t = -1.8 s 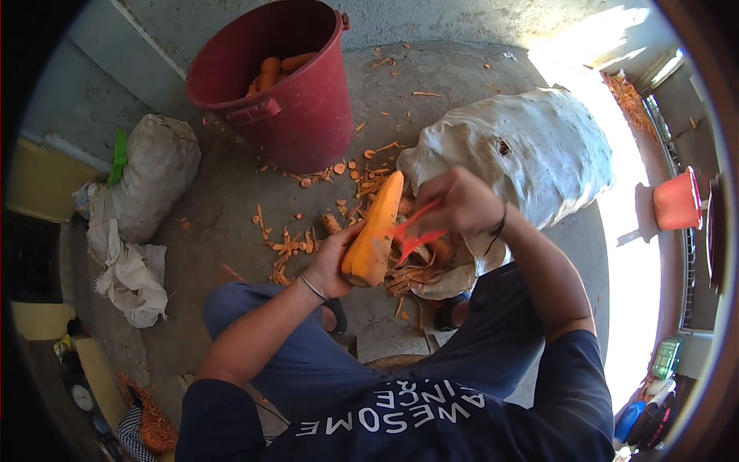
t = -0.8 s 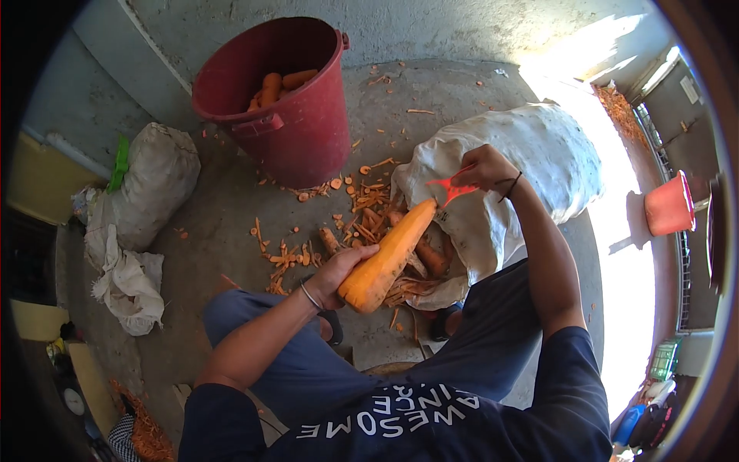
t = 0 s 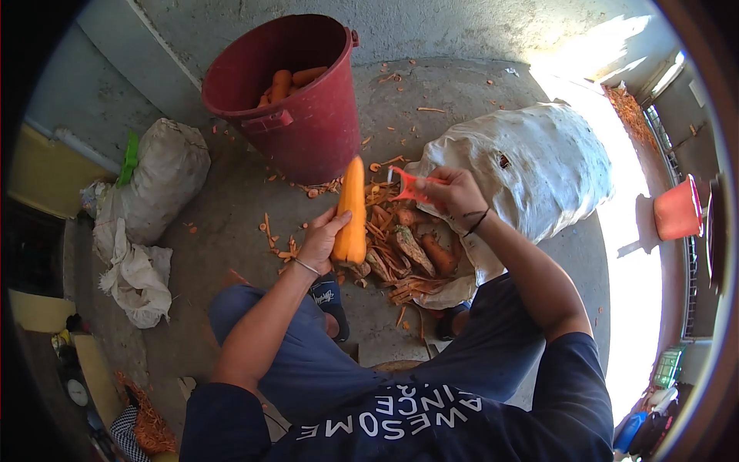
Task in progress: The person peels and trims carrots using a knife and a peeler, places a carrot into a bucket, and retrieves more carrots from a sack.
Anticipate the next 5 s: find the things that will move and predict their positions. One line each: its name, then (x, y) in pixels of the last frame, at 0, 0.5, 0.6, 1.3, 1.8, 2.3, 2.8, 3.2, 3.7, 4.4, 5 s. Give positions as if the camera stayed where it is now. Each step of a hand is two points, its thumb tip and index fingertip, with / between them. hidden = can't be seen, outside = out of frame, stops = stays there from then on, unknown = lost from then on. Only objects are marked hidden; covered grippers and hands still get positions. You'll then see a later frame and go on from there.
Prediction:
large orange carrot: (351, 214) (360, 214) (362, 216) (377, 230) (380, 230) (386, 245) (379, 237) (387, 250) (379, 245) (388, 256) (376, 242)
red Y-shaped peeler: (410, 186) (385, 247) (385, 246) (461, 142) (381, 258) (471, 169) (382, 266) (460, 185) (402, 250) (480, 190) (386, 262)
left hand: (349, 212)/(356, 206) (349, 202)/(372, 205) unknown
right hand: (418, 179)/(423, 187) (396, 244)/(402, 236) (393, 246)/(399, 233) (464, 147)/(468, 153) (392, 254)/(394, 239) (471, 163)/(480, 167) (394, 261)/(400, 248) (463, 178)/(471, 180) (410, 237)/(417, 231) (478, 178)/(488, 177) (396, 257)/(398, 243)

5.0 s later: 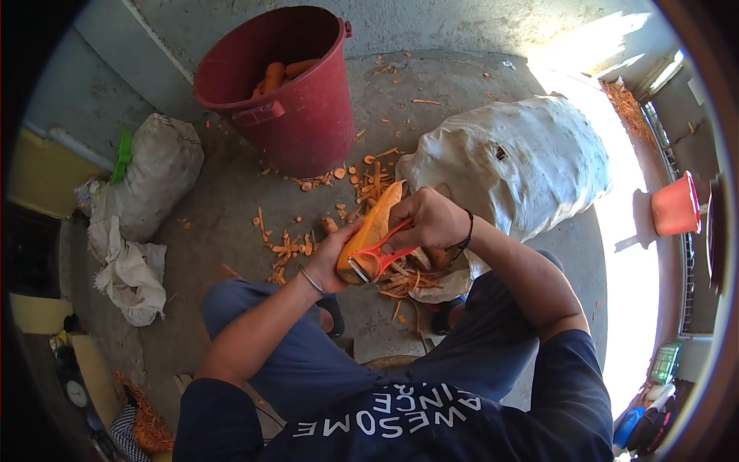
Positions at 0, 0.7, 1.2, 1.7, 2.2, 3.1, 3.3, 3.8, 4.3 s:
large orange carrot: (369, 234) (383, 252) (373, 240) (378, 252) (365, 245) (370, 248) (370, 243) (377, 256) (370, 244)
red Y-shaped peeler: (379, 255) (473, 171) (381, 256) (446, 182) (396, 225) (439, 172) (389, 257) (477, 170) (384, 266)
left hand: (357, 216)/(383, 228) (359, 237)/(388, 250) (360, 223)/(385, 233) (355, 236)/(388, 252) (350, 230)/(375, 238) (357, 230)/(385, 242) (357, 226)/(385, 235) (357, 237)/(387, 252) (354, 227)/(386, 236)
right hand: (389, 249)/(391, 235) (472, 166)/(483, 164) (393, 256)/(397, 242) (447, 183)/(456, 180) (416, 222)/(422, 212) (452, 166)/(460, 168) (399, 253)/(406, 239) (476, 168)/(487, 160) (390, 263)/(400, 247)

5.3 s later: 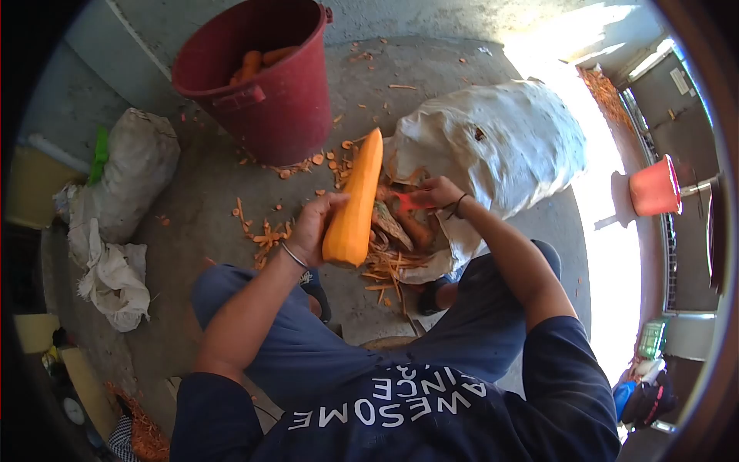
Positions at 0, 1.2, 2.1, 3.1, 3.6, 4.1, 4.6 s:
large orange carrot: (356, 202) (309, 175) (366, 197) (369, 215) (351, 218) (367, 205) (365, 210)
red-handled knife: hidden (430, 302) (403, 179) (402, 175) (419, 159) (404, 195) (429, 156)
left hand: (347, 197)/(370, 201) (324, 177)/(317, 155) (369, 220)/(358, 185) (370, 232)/(362, 194) (368, 223)/(355, 194) (376, 223)/(361, 185) (372, 224)/(360, 192)
right hand: (413, 195)/(417, 201) (406, 307)/(422, 307) (414, 185)/(429, 191) (417, 183)/(427, 190) (422, 162)/(419, 185) (418, 209)/(431, 207) (430, 162)/(429, 175)

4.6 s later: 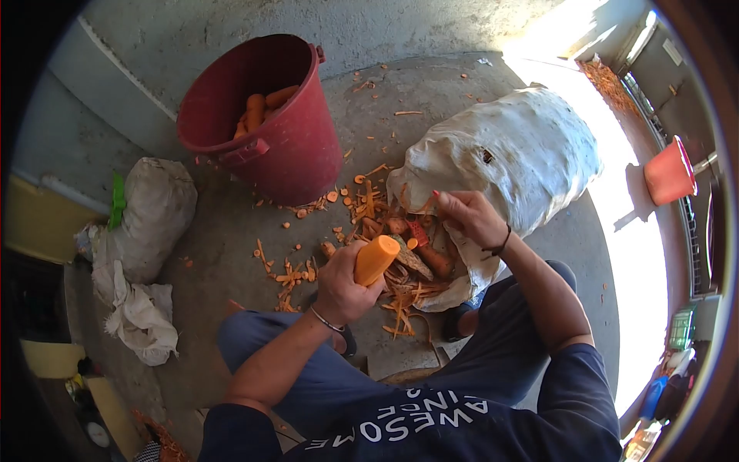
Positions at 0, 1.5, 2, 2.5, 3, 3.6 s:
red-handled knife: (433, 198) (397, 244) (394, 242) (412, 223) (406, 217) (417, 235)
right hand: (433, 206)/(436, 215) (407, 255)/(432, 249) (405, 252)/(431, 250) (406, 227)/(414, 230) (394, 250)/(397, 245) (393, 276)/(387, 247)

